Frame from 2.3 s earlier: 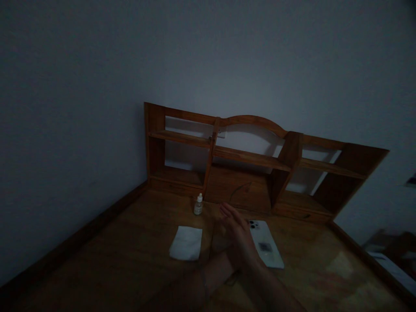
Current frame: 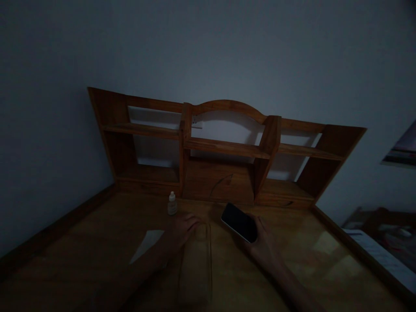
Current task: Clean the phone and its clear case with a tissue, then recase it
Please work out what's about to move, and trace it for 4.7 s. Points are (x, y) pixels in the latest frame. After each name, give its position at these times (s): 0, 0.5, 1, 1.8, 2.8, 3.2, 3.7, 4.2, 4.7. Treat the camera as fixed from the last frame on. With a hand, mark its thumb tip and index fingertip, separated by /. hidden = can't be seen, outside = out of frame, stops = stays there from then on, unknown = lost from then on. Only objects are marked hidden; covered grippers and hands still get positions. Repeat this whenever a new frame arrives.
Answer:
white smartphone: (240, 223) (239, 224) (232, 235) (237, 235) (230, 240) stops
clear phone case: (196, 261) (214, 239) (211, 232) (217, 232) (228, 241) stops
left hand: (198, 223)/(204, 223) (196, 222)/(198, 215) (202, 225)/(200, 211) (203, 225)/(203, 212) (209, 228)/(211, 222) (210, 228)/(212, 222) (208, 226)/(214, 228) (211, 228)/(214, 228) (212, 231)/(212, 228)
right hand: (242, 235)/(246, 216) (243, 237)/(246, 215) (240, 248)/(237, 221) (247, 248)/(240, 219) (242, 252)/(233, 222) (237, 254)/(232, 224) (233, 253)/(233, 224) stops

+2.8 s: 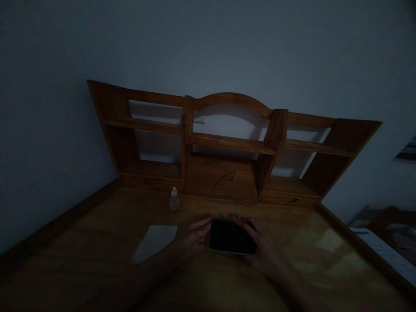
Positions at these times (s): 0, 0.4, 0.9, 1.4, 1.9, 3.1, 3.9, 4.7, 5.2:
white smartphone: (233, 237) (230, 238) (229, 237) (230, 236) (230, 236) (236, 263) (237, 243) (237, 237) (238, 237)
clear phone case: (231, 238) (229, 240) (227, 239) (229, 239) (229, 240) (235, 265) (236, 245) (237, 238) (238, 238)
left hand: (212, 224)/(213, 218) (212, 225)/(214, 218) (210, 223)/(216, 224) (213, 225)/(216, 224) (214, 227)/(215, 225) (215, 227)/(215, 228) (230, 268)/(213, 219) (228, 277)/(228, 229) (229, 264)/(229, 227)
right hand: (244, 249)/(236, 218) (240, 251)/(235, 221) (235, 249)/(236, 220) (237, 248)/(238, 220) (233, 248)/(236, 221) (240, 233)/(236, 240) (241, 226)/(234, 236) (251, 219)/(253, 209) (254, 219)/(254, 212)

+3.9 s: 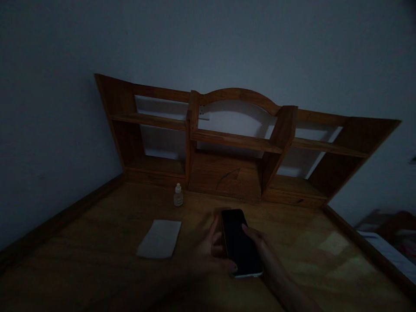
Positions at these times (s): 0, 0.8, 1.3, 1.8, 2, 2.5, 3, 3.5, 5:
white smartphone: (240, 241) (240, 234) (241, 235) (239, 229) (239, 226) (239, 226) (238, 228) (239, 229) (235, 239)
clear phone case: (239, 243) (240, 236) (241, 236) (238, 230) (238, 228) (239, 228) (238, 230) (239, 230) (235, 241)
left hand: (234, 265)/(216, 216) (231, 274)/(231, 227) (232, 261)/(233, 225) (225, 241)/(228, 222) (225, 238)/(227, 224) (224, 236)/(225, 225) (227, 244)/(229, 221) (226, 238)/(225, 229) (235, 266)/(237, 236)
right hand: (245, 225)/(237, 233) (255, 217)/(258, 207) (258, 217)/(259, 210) (259, 218)/(262, 215) (259, 217)/(262, 211) (251, 221)/(256, 208) (250, 222)/(253, 207) (249, 223)/(246, 213) (240, 235)/(235, 229)

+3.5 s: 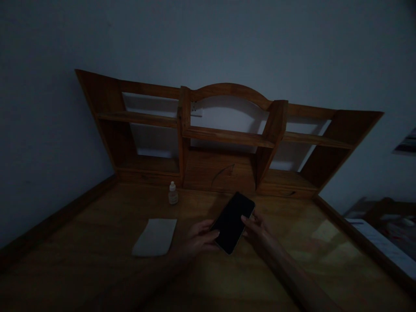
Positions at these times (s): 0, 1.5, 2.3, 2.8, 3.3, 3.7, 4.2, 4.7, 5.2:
white smartphone: (233, 223) (230, 233) (228, 257) (230, 265) (231, 263) (228, 244) (227, 240) (226, 230) (226, 230)
clear phone case: (233, 224) (230, 235) (228, 258) (230, 265) (231, 264) (227, 246) (227, 242) (226, 232) (226, 232)
left hand: (221, 232)/(220, 224) (229, 258)/(231, 230) (219, 227)/(221, 230) (222, 230)/(225, 238) (217, 226)/(218, 221) (211, 216)/(209, 213) unknown
right hand: (243, 217)/(240, 207) (234, 229)/(230, 224) (230, 236)/(223, 241) (235, 228)/(233, 222) (234, 228)/(232, 212) (232, 245)/(222, 228) (233, 255)/(224, 222) stops

